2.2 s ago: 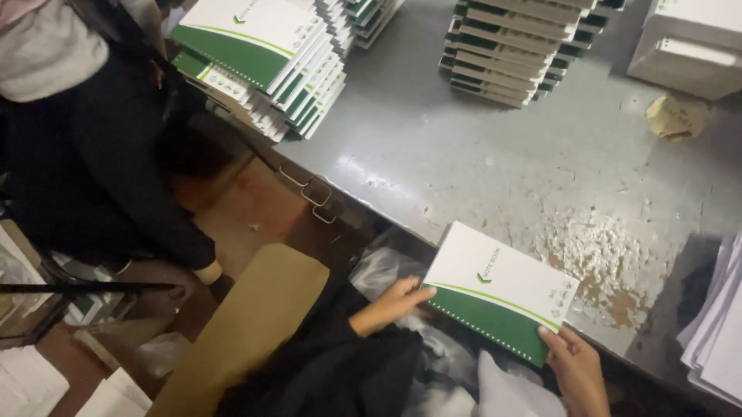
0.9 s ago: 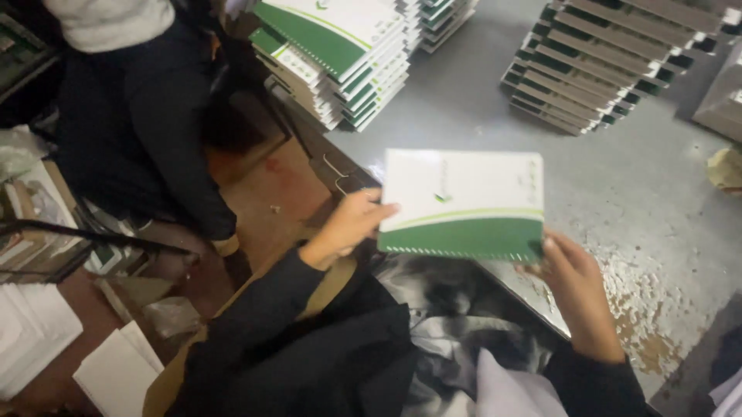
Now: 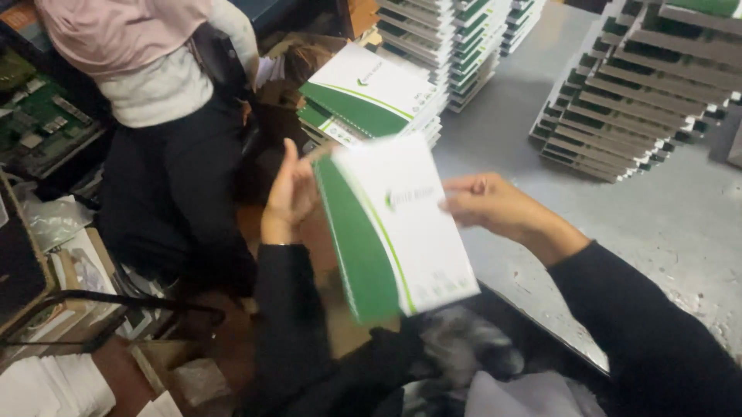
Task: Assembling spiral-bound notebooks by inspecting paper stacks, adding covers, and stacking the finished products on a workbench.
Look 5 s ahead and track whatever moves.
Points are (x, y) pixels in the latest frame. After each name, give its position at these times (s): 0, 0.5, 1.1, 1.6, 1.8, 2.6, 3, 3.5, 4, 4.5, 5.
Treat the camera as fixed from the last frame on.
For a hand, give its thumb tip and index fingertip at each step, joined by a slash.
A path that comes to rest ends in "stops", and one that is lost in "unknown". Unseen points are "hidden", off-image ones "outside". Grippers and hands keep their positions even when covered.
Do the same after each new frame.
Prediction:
green and white notebook: (394, 226) (356, 88) stops
green and white front cover: hidden hidden hidden hidden hidden hidden (729, 4) outside (719, 295) (631, 330) (660, 344)
left hand: (295, 149)/(338, 154) (323, 161)/(303, 146) (358, 156)/(317, 130) (353, 157)/(315, 133) (352, 157)/(315, 135) (347, 156)/(318, 135) (322, 160)/(289, 144) (332, 169)/(330, 145) (528, 274)/(581, 280) (579, 309)/(584, 302) (618, 370)/(602, 319)
right hand: (438, 204)/(425, 190) (386, 97)/(394, 96) (386, 94)/(400, 93) (390, 86)/(394, 98) (430, 87)/(436, 84) (423, 99)/(435, 78) (696, 47)/outside outside (717, 387)/(696, 351) (604, 395)/(623, 380) (689, 405)/(707, 384)

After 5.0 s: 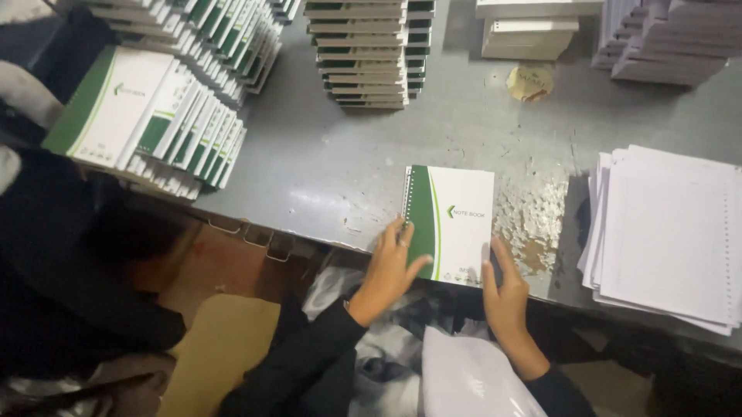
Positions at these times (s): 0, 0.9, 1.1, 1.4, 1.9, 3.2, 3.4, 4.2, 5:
green and white front cover: (448, 225) (332, 183) (415, 220) (467, 241) (411, 216) (346, 214) stops
stack of punched lined pages: hidden (444, 225) (444, 225) (444, 225) (444, 225) (446, 232) (445, 250) (449, 257) (450, 246)
left hand: (432, 260)/(411, 224) (357, 239)/(365, 239) (393, 264)/(394, 245) (420, 275)/(419, 242) (375, 253)/(386, 251) (414, 272)/(398, 231) (418, 304)/(396, 245) (415, 307)/(400, 251) (440, 295)/(418, 247)
right hand: (486, 262)/(495, 239) (440, 287)/(445, 250) (444, 283)/(452, 246) (471, 276)/(479, 247) (465, 267)/(460, 246) (494, 261)/(522, 235) (482, 277)/(519, 247) (484, 275)/(469, 288) (492, 270)/(460, 266)

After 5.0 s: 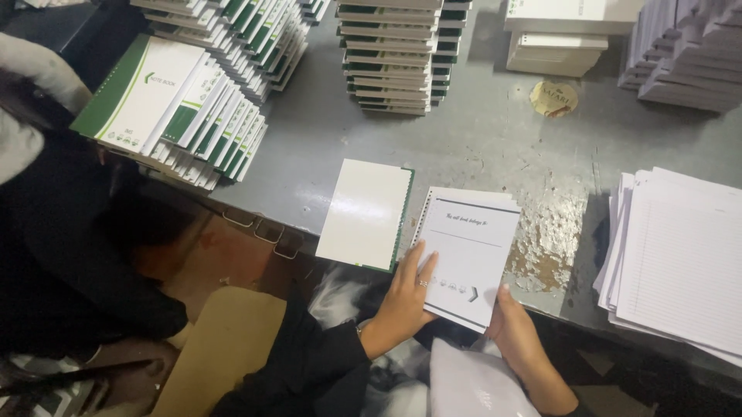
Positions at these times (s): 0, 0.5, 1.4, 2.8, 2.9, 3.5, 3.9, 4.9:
stack of punched lined pages: (466, 258) (452, 245) (469, 273) (480, 257) (479, 260) (496, 261) (484, 264) (470, 267)
white punched back cover: hidden (472, 263) (469, 192) stops
left hand: (452, 306)/(434, 256) (419, 284)/(420, 250) (433, 289)/(451, 291) (453, 270)/(440, 223) (457, 269)/(447, 215) (465, 273)/(462, 270) (447, 262)/(440, 275) (444, 250)/(437, 242)
right hand: (507, 286)/(474, 279) (490, 291)/(485, 270) (489, 285)/(503, 263) (502, 276)/(517, 253) (504, 277)/(521, 254) (496, 286)/(510, 282) (495, 287)/(501, 280) (494, 270)/(499, 261)

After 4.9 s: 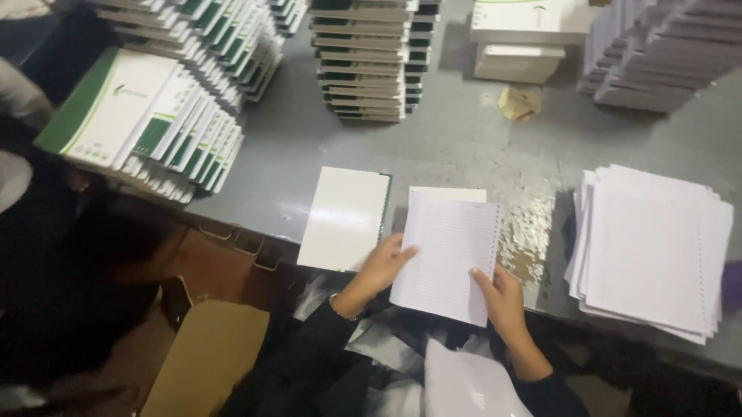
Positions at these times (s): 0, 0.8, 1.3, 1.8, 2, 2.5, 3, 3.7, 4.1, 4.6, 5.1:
left hand: (425, 250)/(418, 243) (457, 239)/(458, 241) (467, 247)/(467, 252) (467, 246)/(470, 248) (459, 244)/(464, 229) (469, 249)/(469, 245) (458, 243)/(468, 242) (462, 244)/(464, 225) (469, 248)/(468, 247) (468, 247)/(468, 246) (466, 246)/(467, 235)
right hand: (474, 267)/(479, 259) (495, 253)/(469, 245) (467, 259)/(487, 234) stops

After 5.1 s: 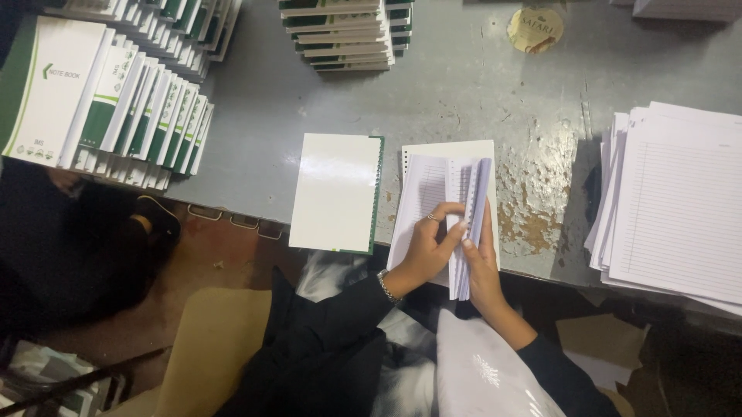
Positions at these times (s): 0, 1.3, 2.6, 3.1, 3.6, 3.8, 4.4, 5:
stack of punched lined pages: (443, 225) (425, 224) (448, 234) (571, 207) (471, 220) (453, 223) (456, 213) (460, 215)
white punched back cover: (448, 149) (448, 149) (448, 149) (459, 207) (390, 188) (437, 179) stops
loose punched lined sheet: hidden (479, 228) (639, 252) stops
left hand: (466, 223)/(468, 210) (449, 217)/(452, 218) (421, 260)/(427, 266) (423, 249)/(439, 209) (398, 222)/(407, 206) (379, 213)/(400, 201) (400, 211)/(391, 184) (390, 209)/(393, 188)
right hand: (463, 237)/(488, 200) (465, 249)/(476, 220) (446, 286)/(438, 254) (608, 250)/(622, 238) (519, 240)/(513, 223) (501, 231)/(502, 213) (500, 223)/(509, 218) (502, 233)/(513, 203)

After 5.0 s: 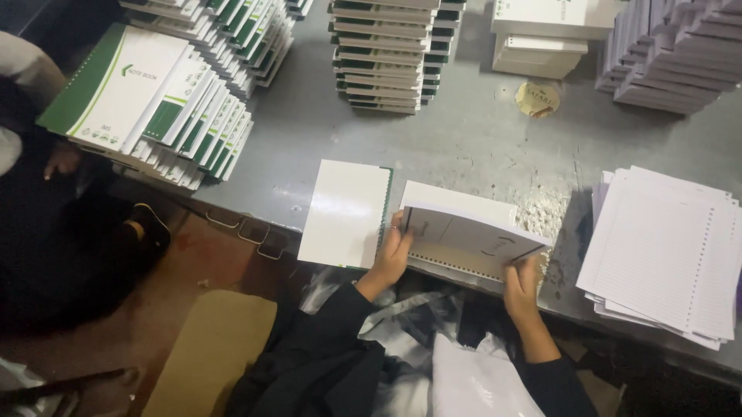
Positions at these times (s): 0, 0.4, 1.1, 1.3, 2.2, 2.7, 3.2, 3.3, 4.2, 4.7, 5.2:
green and white front cover: (345, 214) (345, 214) (345, 214) (345, 214) (345, 214) (345, 214) (345, 214) (345, 214) (345, 212) (331, 192) (442, 208)
stack of punched lined pages: (473, 241) (473, 242) (464, 226) (453, 232) (458, 224) stops
left hand: (415, 226)/(418, 209) (417, 231)/(422, 219) (404, 223)/(400, 203) (401, 227)/(398, 212) (409, 223)/(403, 207) (407, 224)/(402, 209) (413, 218)/(402, 210) (413, 219)/(402, 211) (403, 271)/(387, 206) (284, 219)/(289, 217) (401, 257)/(398, 236)
right hand: (507, 264)/(517, 238) (504, 266)/(523, 236) (508, 255)/(523, 243) (499, 256)/(510, 245) (507, 246)/(520, 235) (509, 244)/(519, 236) (519, 245)/(522, 241) (519, 248)/(523, 241) (514, 248)/(529, 233) (491, 261)/(484, 242) (466, 272)/(473, 264)

